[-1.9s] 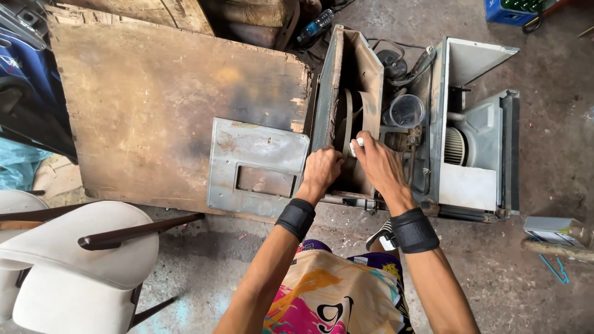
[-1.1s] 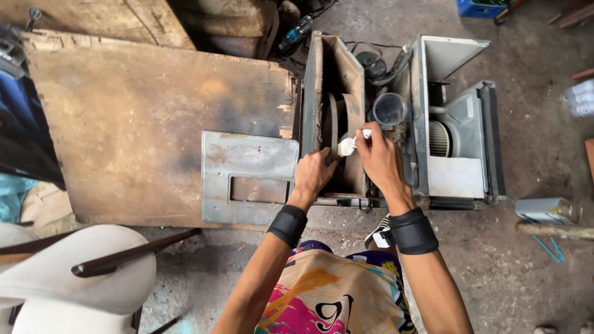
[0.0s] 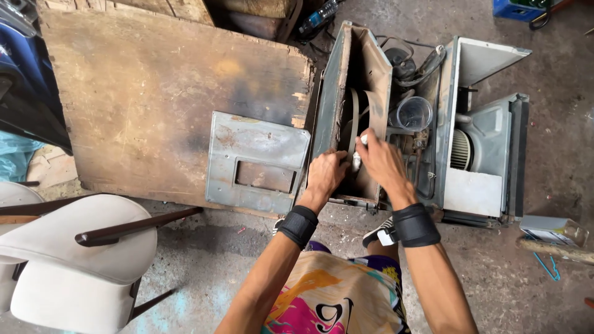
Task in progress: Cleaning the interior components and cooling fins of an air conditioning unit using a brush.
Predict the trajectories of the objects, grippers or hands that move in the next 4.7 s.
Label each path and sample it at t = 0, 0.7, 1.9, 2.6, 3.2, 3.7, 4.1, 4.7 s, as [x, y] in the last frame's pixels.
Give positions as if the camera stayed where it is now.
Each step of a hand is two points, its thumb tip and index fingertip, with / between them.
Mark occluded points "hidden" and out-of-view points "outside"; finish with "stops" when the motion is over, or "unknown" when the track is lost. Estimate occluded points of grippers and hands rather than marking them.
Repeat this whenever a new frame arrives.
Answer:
white-handled paintbrush: [359, 153] [358, 154] [377, 136] [372, 148] [367, 161] [435, 191] [532, 251] [549, 271]
left hand: [347, 161]/[345, 151] [347, 157]/[344, 154] [346, 159]/[342, 147] [344, 154]/[340, 145] [345, 152]/[340, 144] [349, 158]/[342, 143] [348, 177]/[338, 157] [447, 238]/[448, 217]
right hand: [358, 141]/[366, 138] [358, 138]/[367, 134] [387, 139]/[395, 133] [379, 142]/[384, 139] [372, 154]/[379, 151] [434, 195]/[442, 187] [530, 250]/[536, 248] [548, 272]/[554, 270]

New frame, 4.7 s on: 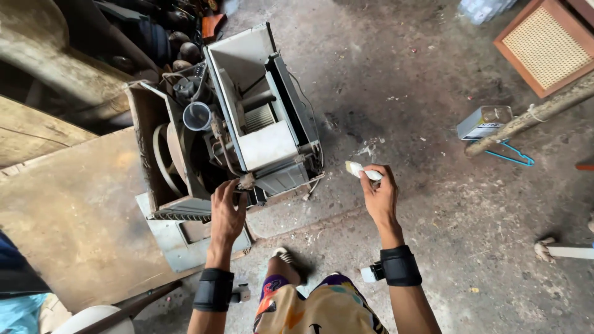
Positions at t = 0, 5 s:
white-handled paintbrush: [363, 172] [305, 105]
right hand: [361, 173]/[366, 169] [306, 108]/[303, 105]

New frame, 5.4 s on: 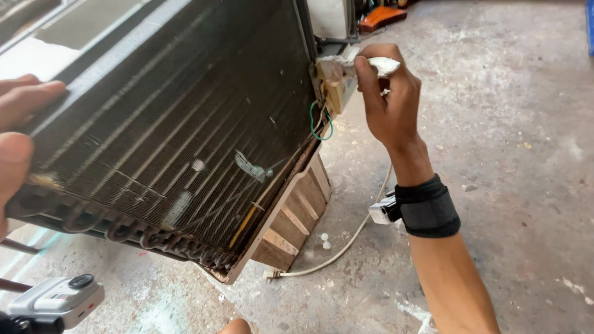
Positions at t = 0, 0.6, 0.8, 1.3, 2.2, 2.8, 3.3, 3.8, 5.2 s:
white-handled paintbrush: [357, 67] [362, 44] [376, 19] [378, 19] [340, 100] [341, 154] [338, 149] [347, 149] [407, 118]
left hand: [73, 189]/[57, 111] [32, 167]/[64, 122] [24, 244]/[57, 184] [30, 249]/[64, 170] [52, 251]/[111, 173] [105, 216]/[117, 165] [86, 201]/[103, 151] [110, 191]/[127, 149] [116, 197]/[133, 161]
right hand: [362, 63]/[362, 60] [377, 44]/[372, 36] [407, 52]/[403, 19] [429, 73]/[420, 46] [346, 144]/[353, 128] [355, 206]/[360, 185] [373, 213]/[372, 188] [385, 189]/[385, 173] [424, 158]/[424, 145]

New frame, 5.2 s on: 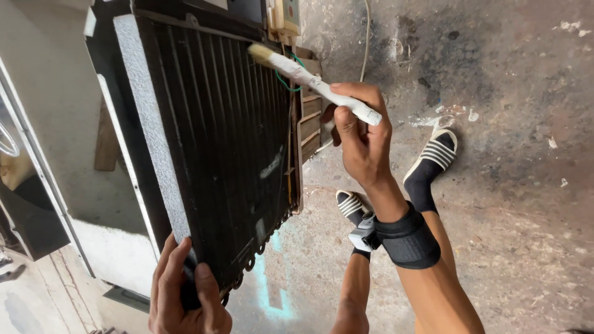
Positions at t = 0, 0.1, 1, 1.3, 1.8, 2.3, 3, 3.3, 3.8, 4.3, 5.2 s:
white-handled paintbrush: [314, 83] [301, 86] [281, 86] [285, 99] [285, 108] [287, 99] [288, 122] [303, 135] [292, 149] [286, 208] [299, 277]
left hand: [197, 263]/[182, 239] [199, 263]/[185, 241] [205, 269]/[192, 246] [204, 271]/[191, 249] [203, 274]/[192, 250] [203, 276]/[199, 252] [197, 279]/[185, 247] [193, 283]/[175, 246] [213, 295]/[192, 267] [201, 295]/[192, 250] outside/[197, 259]
right hand: [341, 111]/[336, 93] [335, 109]/[330, 89] [324, 106]/[311, 83] [317, 109]/[311, 94] [323, 124]/[316, 101] [328, 124]/[323, 99] [321, 148]/[318, 130] [321, 156]/[319, 142] [330, 179]/[324, 160] [326, 240]/[322, 209] [325, 285]/[328, 269]

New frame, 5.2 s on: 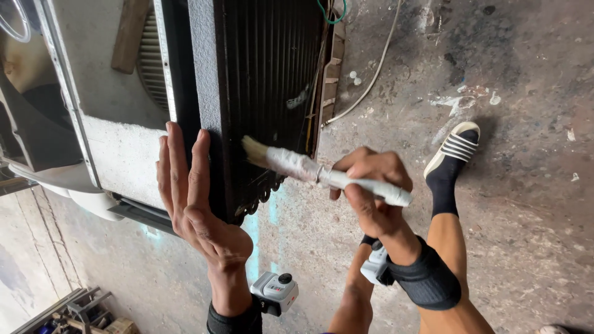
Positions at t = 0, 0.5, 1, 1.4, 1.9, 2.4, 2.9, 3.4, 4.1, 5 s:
white-handled paintbrush: [323, 174] [332, 190] [326, 198] [332, 189] [321, 196] [315, 209] [312, 215] [347, 197] [338, 171] [341, 166]
left hand: [189, 208]/[208, 134] [189, 205]/[208, 132] [187, 212]/[210, 131] [185, 215]/[212, 130] [183, 216]/[207, 128] [175, 217]/[202, 129] [185, 213]/[208, 131] [172, 230]/[198, 145] [174, 213]/[192, 135] [200, 191]/[192, 127]
right hand: [353, 182]/[357, 168] [355, 204]/[359, 187] [341, 214]/[347, 199] [338, 202]/[344, 190] [332, 211]/[343, 195] [331, 227]/[338, 209] [321, 233]/[328, 217] [347, 207]/[352, 199] [346, 182]/[349, 174] [351, 175]/[352, 167]

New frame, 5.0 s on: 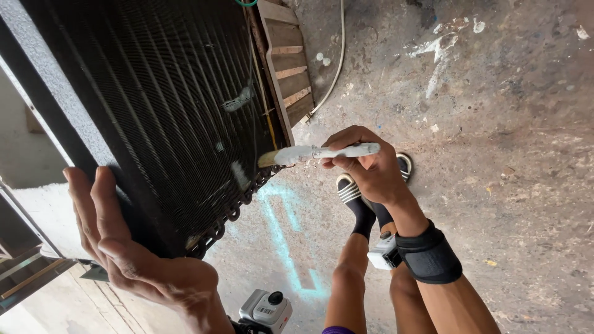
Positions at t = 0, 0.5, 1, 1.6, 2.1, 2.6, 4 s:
white-handled paintbrush: [317, 153] [326, 129] [325, 125] [316, 132] [292, 68] [317, 112] [282, 199]
left hand: [114, 248]/[107, 170] [119, 249]/[121, 183] [116, 243]/[115, 172] [118, 245]/[121, 182] [110, 232]/[131, 175] [95, 226]/[118, 166] [105, 247]/[115, 173]
right hand: [332, 159]/[329, 150] [328, 143]/[329, 133] [329, 136]/[333, 126] [316, 123]/[321, 120] [295, 76]/[300, 67] [338, 106]/[338, 102] [317, 205]/[308, 203]

